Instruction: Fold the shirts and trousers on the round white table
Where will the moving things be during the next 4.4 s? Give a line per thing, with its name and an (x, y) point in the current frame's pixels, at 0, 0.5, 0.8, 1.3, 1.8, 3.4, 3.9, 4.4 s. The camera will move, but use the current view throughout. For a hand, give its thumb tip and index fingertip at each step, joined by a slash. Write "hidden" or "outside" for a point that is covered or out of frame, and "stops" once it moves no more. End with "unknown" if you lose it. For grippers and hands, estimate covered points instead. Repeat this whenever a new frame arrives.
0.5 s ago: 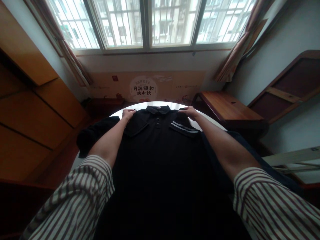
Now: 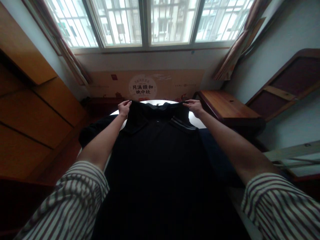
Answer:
black polo shirt: (160, 163) (162, 189) (160, 190) (158, 184) (156, 157) (164, 154) (173, 149) (175, 149)
left hand: (132, 101)/(131, 101) (80, 202)/(82, 205) (80, 235)/(89, 230) (127, 147)/(126, 142) (118, 128)/(117, 128) (154, 136)/(147, 122) (201, 185)/(189, 158) (196, 206)/(215, 197)
right hand: (180, 104)/(184, 103) (239, 197)/(230, 196) (244, 226)/(230, 229) (190, 153)/(195, 147) (189, 125)/(185, 126) (167, 143)/(155, 142) (184, 134)/(179, 134) unknown

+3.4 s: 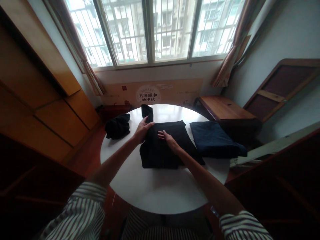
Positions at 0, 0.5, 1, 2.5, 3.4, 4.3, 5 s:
black polo shirt: (165, 145) (173, 141) (174, 141) (168, 145) (168, 142) (168, 146) (168, 148)
left hand: (155, 123)/(151, 117) (184, 152)/(179, 139) (183, 167)/(195, 160) (155, 134)/(150, 130) (188, 165)/(194, 161) (151, 174)/(161, 168) (148, 171)/(154, 169)
right hand: (164, 130)/(157, 132) (177, 125)/(174, 126) unknown

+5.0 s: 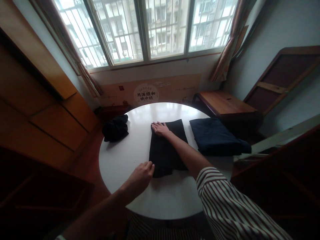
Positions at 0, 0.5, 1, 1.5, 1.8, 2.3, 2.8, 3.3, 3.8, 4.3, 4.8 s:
left hand: (148, 173)/(154, 171) (186, 165)/(188, 150) (184, 167)/(191, 165) (155, 125)/(155, 126) (154, 124)/(153, 123) (150, 145)/(151, 141) (158, 125)/(154, 127) (152, 124)/(152, 121) (160, 139)/(156, 126) (158, 135)/(154, 131) (154, 139)/(148, 131)
right hand: (152, 127)/(151, 124) (169, 128)/(170, 124) (170, 123)/(171, 120) (152, 179)/(147, 165) (154, 178)/(148, 162) (183, 153)/(182, 146) (175, 125)/(180, 126) (181, 127)/(181, 118) (179, 127)/(179, 121) (174, 128)/(178, 126) (175, 142)/(179, 140)

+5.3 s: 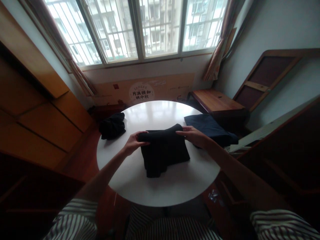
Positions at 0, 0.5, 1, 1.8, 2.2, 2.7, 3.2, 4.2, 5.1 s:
black polo shirt: (164, 148) (158, 128) (158, 151) (159, 153) (159, 153) (161, 151) (160, 152) (160, 154) (162, 157)
left hand: (149, 143)/(148, 132) (145, 140)/(142, 133) (145, 146)/(136, 142) (151, 144)/(152, 138) (149, 168)/(154, 161) (138, 136)/(136, 128) (148, 155)/(150, 149) (140, 161)/(138, 160) (140, 166)/(139, 169)
right hand: (176, 132)/(174, 131) (177, 133)/(177, 132) (168, 142)/(174, 135) (162, 146)/(160, 139) (171, 171)/(164, 159) (180, 137)/(181, 130) (169, 157)/(166, 146) (166, 158)/(170, 161) (143, 143)/(143, 143)

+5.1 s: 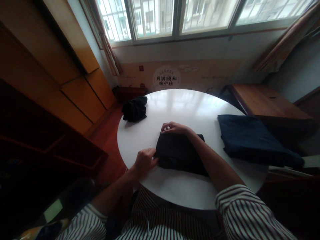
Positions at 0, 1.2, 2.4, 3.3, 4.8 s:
left hand: (156, 156)/(155, 158) (156, 132)/(160, 129) (158, 132)/(164, 132) (185, 161)/(191, 160) (154, 133)/(165, 132)
right hand: (163, 133)/(162, 133) (159, 152)/(160, 148) (196, 131)/(200, 136) (202, 137)/(195, 136) (172, 176)/(168, 171)

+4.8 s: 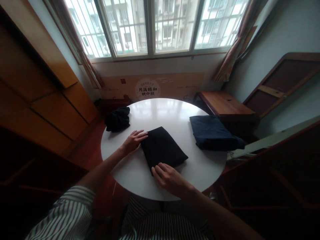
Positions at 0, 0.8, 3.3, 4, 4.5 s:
black polo shirt: (163, 149) (162, 152) (222, 131) (218, 130) (218, 130)
left hand: (138, 140)/(148, 138) (144, 154)/(146, 149) (208, 135)/(202, 137) (211, 162)/(215, 154) (126, 117)/(113, 111)
right hand: (157, 175)/(152, 172) (158, 134)/(164, 130) unknown

